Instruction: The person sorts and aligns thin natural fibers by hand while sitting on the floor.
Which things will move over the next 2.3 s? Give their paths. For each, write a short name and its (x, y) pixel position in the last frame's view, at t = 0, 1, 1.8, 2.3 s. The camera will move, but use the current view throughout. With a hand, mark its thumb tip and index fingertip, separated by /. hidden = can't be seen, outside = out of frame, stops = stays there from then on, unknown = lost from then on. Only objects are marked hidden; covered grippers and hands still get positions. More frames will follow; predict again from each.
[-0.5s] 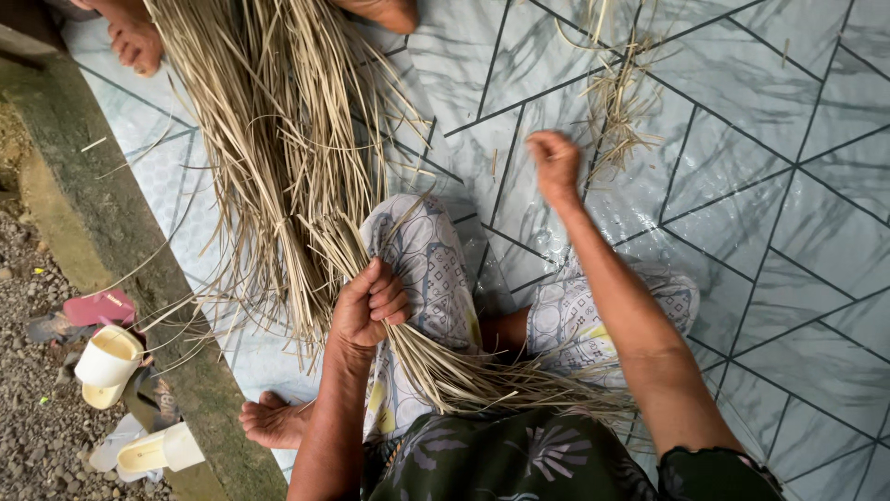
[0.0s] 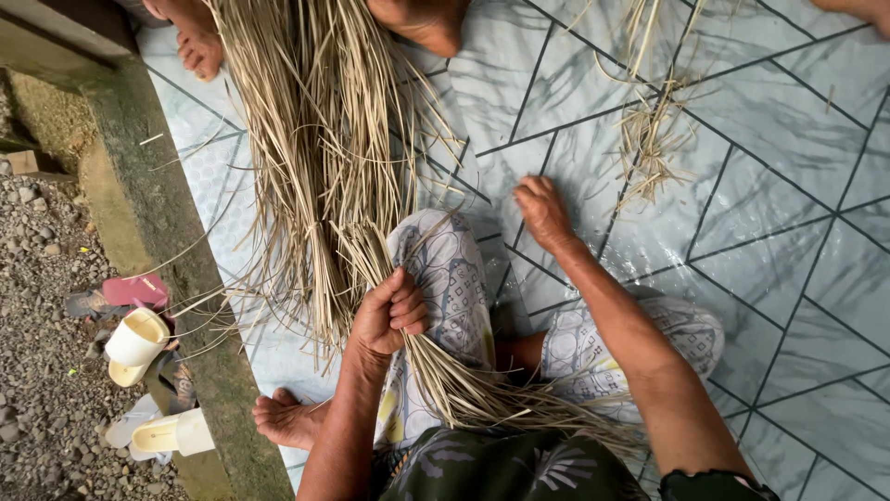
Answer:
right hand: (515, 198)/(512, 193) (442, 124)/(436, 117) (458, 157)/(463, 156) (469, 161)/(458, 154)

